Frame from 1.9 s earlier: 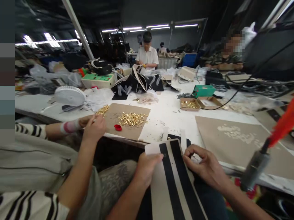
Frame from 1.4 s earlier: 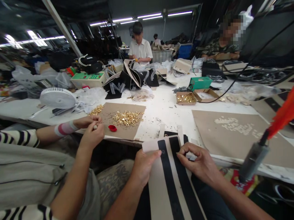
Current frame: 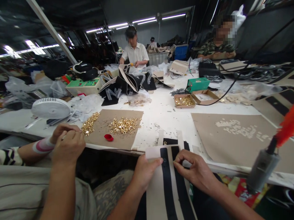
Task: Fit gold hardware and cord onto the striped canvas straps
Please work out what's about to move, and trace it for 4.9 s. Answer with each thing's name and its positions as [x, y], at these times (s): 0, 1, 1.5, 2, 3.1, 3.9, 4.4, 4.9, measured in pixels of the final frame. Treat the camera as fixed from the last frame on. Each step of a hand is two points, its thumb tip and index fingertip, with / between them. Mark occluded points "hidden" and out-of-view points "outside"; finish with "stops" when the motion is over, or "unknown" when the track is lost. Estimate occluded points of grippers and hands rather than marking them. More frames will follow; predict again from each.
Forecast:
beige canvas panel with black straps: [168, 186] [166, 167] [166, 163] [168, 163] [165, 159] [165, 154] [165, 151] [165, 151]
small gold fastener plate: hidden [168, 151] [167, 149] [169, 155] [164, 148] stops
left hand: [165, 159]/[162, 153] [164, 139]/[164, 136] [163, 139]/[163, 136] [164, 150]/[166, 152] [160, 140]/[161, 139] [160, 142]/[162, 142] [161, 140]/[162, 140] [161, 138]/[161, 138]
right hand: [178, 163]/[179, 168] [171, 152]/[169, 154] [170, 149]/[169, 152] [172, 155]/[170, 157] [167, 148]/[166, 149] stops

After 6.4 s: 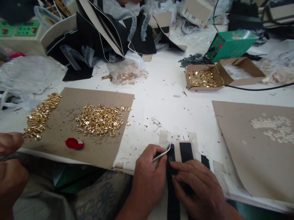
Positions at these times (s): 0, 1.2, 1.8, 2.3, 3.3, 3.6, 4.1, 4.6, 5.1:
beige canvas panel with black straps: [175, 196] outside outside outside [176, 212] [178, 202] [178, 205] [178, 219] outside
gray electric screwdriver with orange tether: hidden outside outside outside outside outside outside hidden [223, 157]
small gold fastener plate: [173, 176] hidden hidden hidden [169, 168] [171, 164] stops
left hand: [163, 157]/[166, 158] [169, 184]/[174, 168] [174, 177]/[170, 162] [174, 176]/[171, 163] [172, 176]/[171, 163] [171, 173]/[171, 162] [170, 172]/[171, 163] [172, 174]/[170, 164] [173, 177]/[173, 162]
right hand: [178, 177]/[176, 183] [181, 190]/[182, 197] [178, 172]/[179, 174] [174, 167]/[175, 171] [171, 166]/[173, 171] outside outside [208, 203]/[210, 161] [170, 162]/[175, 155]

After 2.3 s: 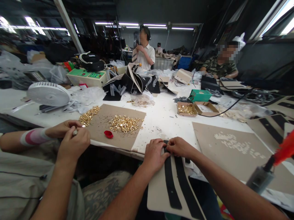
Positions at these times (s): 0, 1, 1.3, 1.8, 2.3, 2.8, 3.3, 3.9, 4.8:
beige canvas panel with black straps: [172, 182] [170, 177] [171, 172] [171, 174] [170, 177] [169, 175] [170, 173] [169, 171] [171, 180]
gray electric screwdriver with orange tether: [258, 182] [258, 182] [258, 182] [258, 183] [196, 127] [184, 127] [183, 129] [178, 127] [248, 182]
right hand: [169, 149]/[170, 152] [167, 147]/[168, 149] [214, 168]/[211, 163] [245, 175]/[246, 175] [175, 127]/[178, 124] [166, 128]/[169, 130] [165, 131]/[168, 136] [161, 132]/[165, 135] [237, 176]/[246, 170]

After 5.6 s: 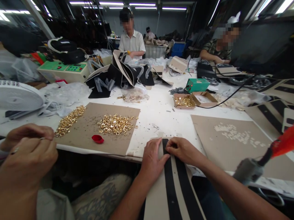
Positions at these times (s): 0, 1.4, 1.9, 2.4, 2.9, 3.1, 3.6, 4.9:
beige canvas panel with black straps: [172, 183] [181, 204] outside outside outside outside outside outside
gray electric screwdriver with orange tether: [247, 173] [247, 173] [247, 173] [247, 173] [247, 173] [246, 176] outside [293, 186]
left hand: [166, 155]/[163, 139] [168, 178]/[156, 157] outside outside outside outside outside outside
right hand: [170, 147]/[170, 150] [197, 183]/[194, 182] outside/[226, 216] outside outside [257, 202]/[265, 188] outside/[281, 176] [257, 196]/[262, 210]

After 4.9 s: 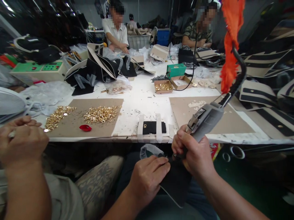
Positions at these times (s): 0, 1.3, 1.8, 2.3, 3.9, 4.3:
beige canvas panel with black straps: [174, 180] [150, 167] [145, 171] [147, 167] [149, 169] [150, 171]
gray electric screwdriver with orange tether: [202, 123] [227, 139] [215, 135] stops
left hand: [163, 171]/[173, 167] [140, 142]/[140, 136] [139, 153]/[140, 149] [82, 119]/[82, 125] [139, 154]/[138, 147] [145, 152]/[146, 147]
right hand: [177, 132]/[182, 141] [215, 139]/[219, 141] [199, 156]/[196, 153] [146, 127]/[144, 128] [160, 149]/[160, 146] [150, 148]/[150, 148]

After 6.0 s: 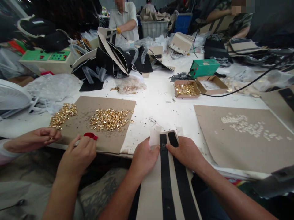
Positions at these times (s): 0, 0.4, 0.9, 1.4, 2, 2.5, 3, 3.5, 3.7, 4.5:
left hand: [159, 145]/[160, 141] [159, 146]/[157, 142] [162, 150]/[167, 144] [162, 150]/[164, 144] [162, 152]/[164, 146] stops
right hand: [169, 144]/[170, 147] [168, 144]/[170, 146] [168, 144]/[167, 144] [196, 136]/[191, 135] [187, 139]/[185, 138] [187, 139]/[186, 138] [184, 139]/[186, 136] [189, 137]/[187, 139] [188, 138]/[187, 138] [189, 140]/[188, 141]

